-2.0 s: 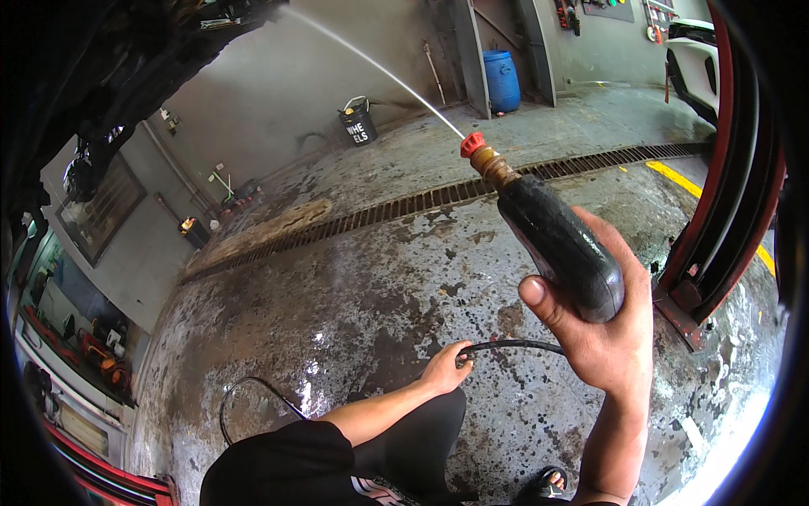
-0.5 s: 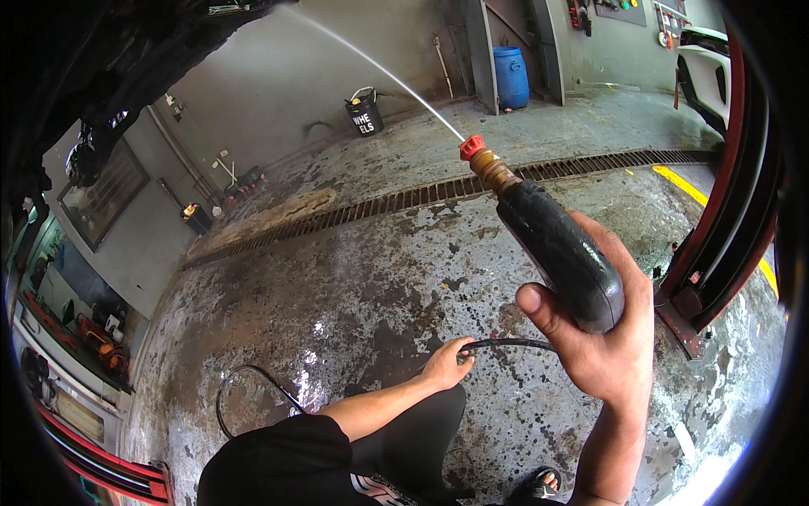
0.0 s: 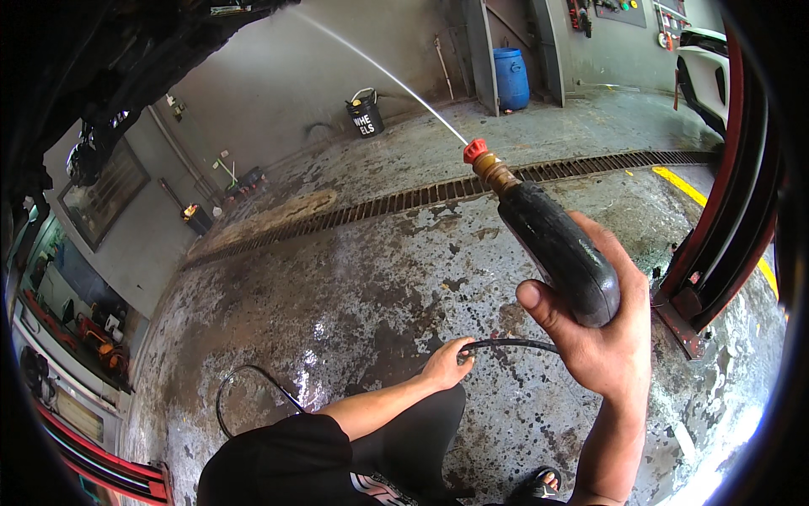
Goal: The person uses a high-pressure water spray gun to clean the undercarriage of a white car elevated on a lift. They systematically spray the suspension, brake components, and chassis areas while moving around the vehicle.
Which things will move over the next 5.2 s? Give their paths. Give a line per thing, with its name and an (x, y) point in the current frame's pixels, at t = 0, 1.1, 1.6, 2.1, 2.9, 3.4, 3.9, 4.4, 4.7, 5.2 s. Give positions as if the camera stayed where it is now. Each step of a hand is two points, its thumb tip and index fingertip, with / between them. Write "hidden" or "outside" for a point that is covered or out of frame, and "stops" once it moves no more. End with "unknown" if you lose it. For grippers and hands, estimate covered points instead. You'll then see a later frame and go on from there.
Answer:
black and red pressure washer spray gun: (549, 242) (559, 240) (557, 238) (556, 236) (567, 231) (583, 227) (588, 223) (575, 230) (588, 224) (603, 223)
right hand: (520, 291)/(562, 223) (516, 303)/(570, 220) (518, 298)/(567, 219) (520, 286)/(564, 219) (527, 288)/(577, 210) (544, 279)/(590, 207) (549, 275)/(595, 203) (531, 293)/(586, 208) (548, 278)/(593, 206) (560, 285)/(608, 204)

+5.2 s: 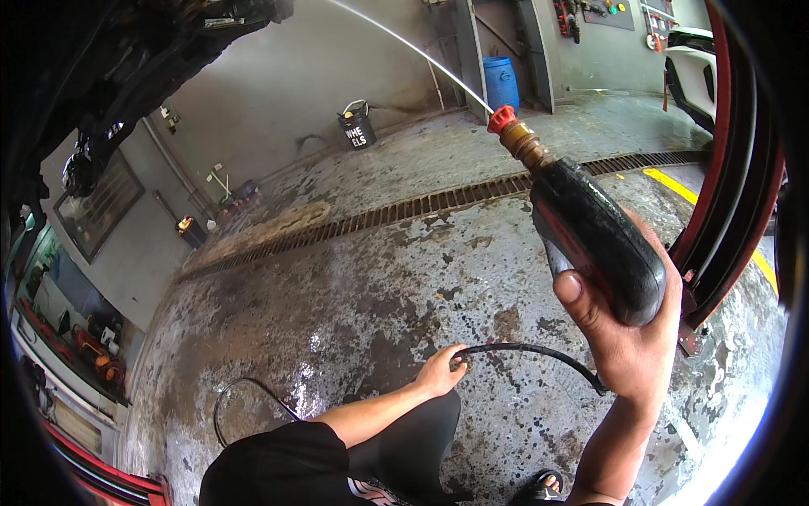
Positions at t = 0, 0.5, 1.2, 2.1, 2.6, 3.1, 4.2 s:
black and red pressure washer spray gun: (588, 226) (590, 227) (590, 228) (562, 231) (553, 232) (537, 239) (521, 263)
right hand: (547, 288)/(593, 208) (549, 288)/(592, 209) (548, 290)/(596, 207) (526, 281)/(566, 214) (521, 279)/(557, 215) (511, 287)/(545, 219) (496, 331)/(529, 239)

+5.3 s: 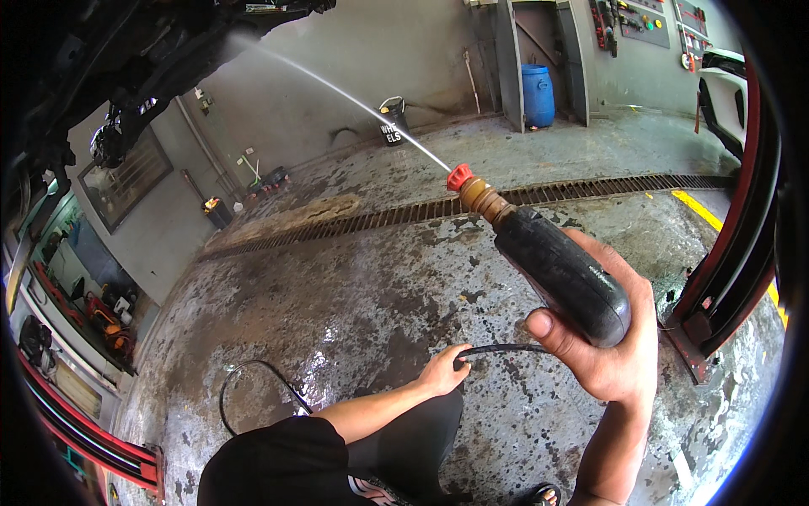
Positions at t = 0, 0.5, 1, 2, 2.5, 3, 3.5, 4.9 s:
black and red pressure washer spray gun: (551, 267) (500, 207) (413, 249) (474, 215) (484, 211) (486, 210) (493, 211) (378, 35)
black pressure washer hose: (496, 348) (450, 336) (385, 349) (398, 359) (405, 358) (407, 358) (413, 357) (390, 358)
left hand: (469, 366)/(469, 346) (420, 345)/(414, 341) (378, 363)/(364, 350) (392, 377)/(379, 360) (398, 378)/(385, 361) (401, 378)/(386, 361) (408, 378)/(392, 360) (384, 375)/(376, 370)
right hand: (526, 322)/(560, 237) (477, 243)/(503, 195) (404, 276)/(425, 239) (462, 238)/(466, 226) (473, 233)/(475, 223) (476, 231)/(478, 223) (482, 234)/(484, 224) (360, 67)/(391, 30)

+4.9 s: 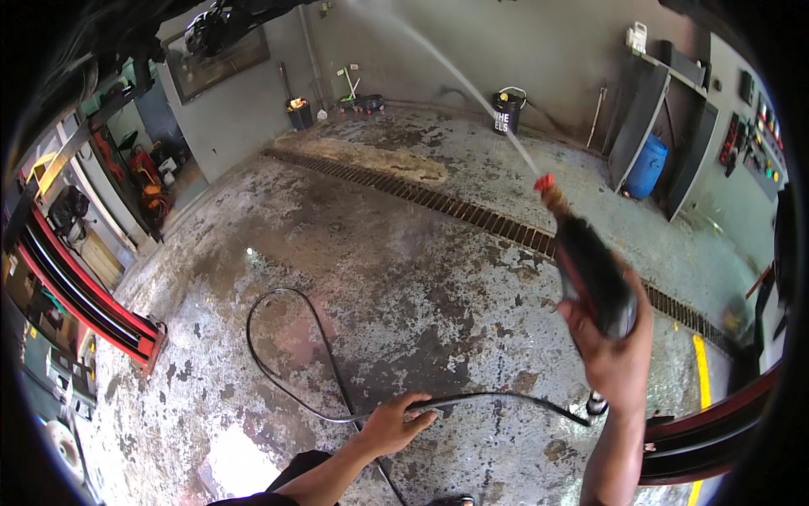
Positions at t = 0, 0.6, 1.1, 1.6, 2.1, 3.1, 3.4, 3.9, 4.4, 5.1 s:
black and red pressure washer spray gun: (590, 268) outside outside outside outside outside outside (208, 41) (179, 80) (197, 77)
black pressure washer hose: (445, 400) (288, 295) (230, 213) (273, 139) (265, 127) (230, 230) (224, 214) (127, 190) (127, 168) (141, 172)
left hand: (440, 415)/(430, 398) (268, 348)/(294, 319) (210, 268)/(235, 250) (265, 181)/(273, 171) (256, 157)/(264, 156) (345, 34)/(313, 30) (333, 39)/(323, 43) (198, 69)/(210, 88) (160, 109)/(189, 114) (172, 110)/(207, 121)
right hand: (561, 312)/(600, 256) outside outside outside outside outside (293, 6)/outside outside outside outside

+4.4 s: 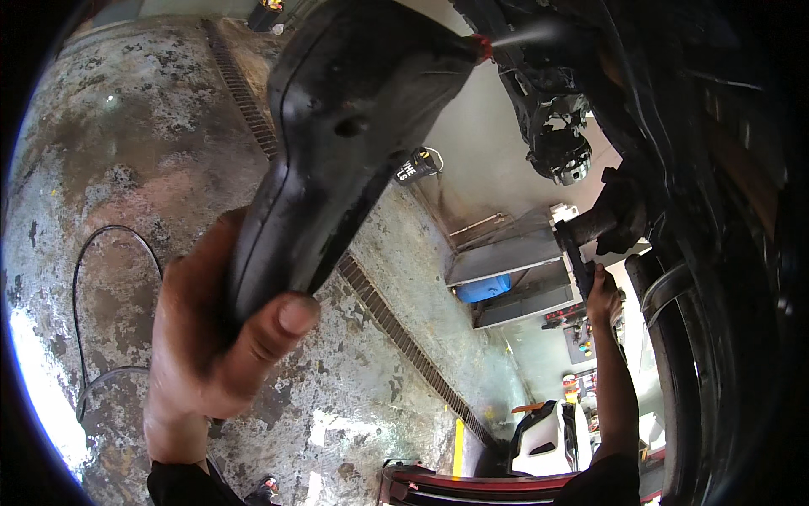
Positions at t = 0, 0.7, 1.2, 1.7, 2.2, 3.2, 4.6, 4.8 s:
black and red pressure washer spray gun: (348, 126) (372, 162) (420, 226) (459, 305) (476, 335) (462, 337) (348, 390) (317, 409)
black pressure washer hose: (116, 371) (145, 355) (156, 388) (157, 420) (156, 441) (159, 440) (121, 489) (120, 495)
left hand: (318, 303)/(293, 227) (340, 320)/(303, 247) (369, 374)/(319, 290) (386, 419)/(347, 342) (390, 438)/(350, 363) (378, 432)/(335, 367) (292, 472)/(256, 427) (270, 464)/(258, 427)
right hand: (599, 264)/(599, 269) (602, 264)/(601, 270) (601, 262)/(600, 267) (601, 260)/(602, 267) (600, 261)/(601, 266) (602, 259)/(601, 265) (320, 479)/(342, 384) (261, 459)/(278, 420)

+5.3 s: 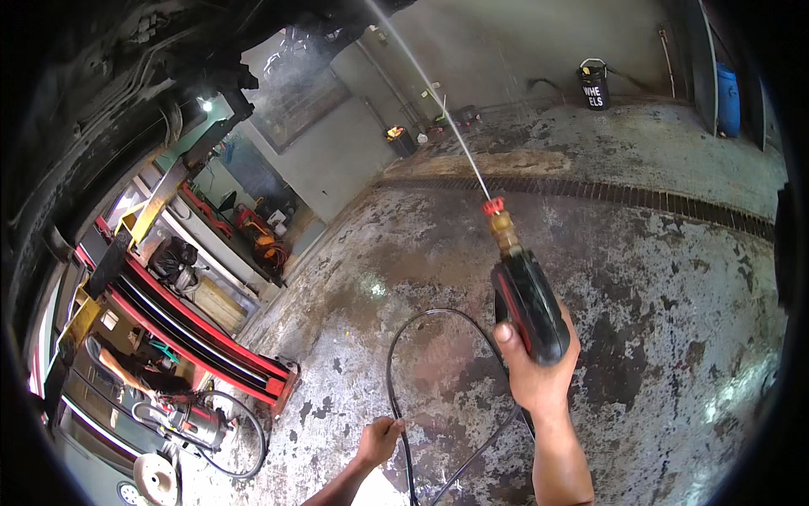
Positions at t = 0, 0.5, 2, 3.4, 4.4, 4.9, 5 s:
black and red pressure washer spray gun: (527, 301) (525, 344) (289, 96) (344, 7) (355, 15) (304, 86) (290, 113)
black pressure washer hose: (397, 411) (400, 423) (407, 445) (420, 355) (385, 375) (386, 428) (392, 436)
left hand: (402, 421)/(397, 430) (398, 438)/(404, 437) (350, 435)/(352, 438) (415, 387)/(413, 395) (377, 398)/(365, 405) (374, 443)/(367, 440) (381, 451)/(376, 446)
right hand: (493, 327)/(524, 287) (501, 366)/(531, 331) (323, 145)/(326, 96) (348, 32)/(362, 10) (353, 48)/(376, 18) (310, 125)/(330, 84) (300, 155)/(317, 106)

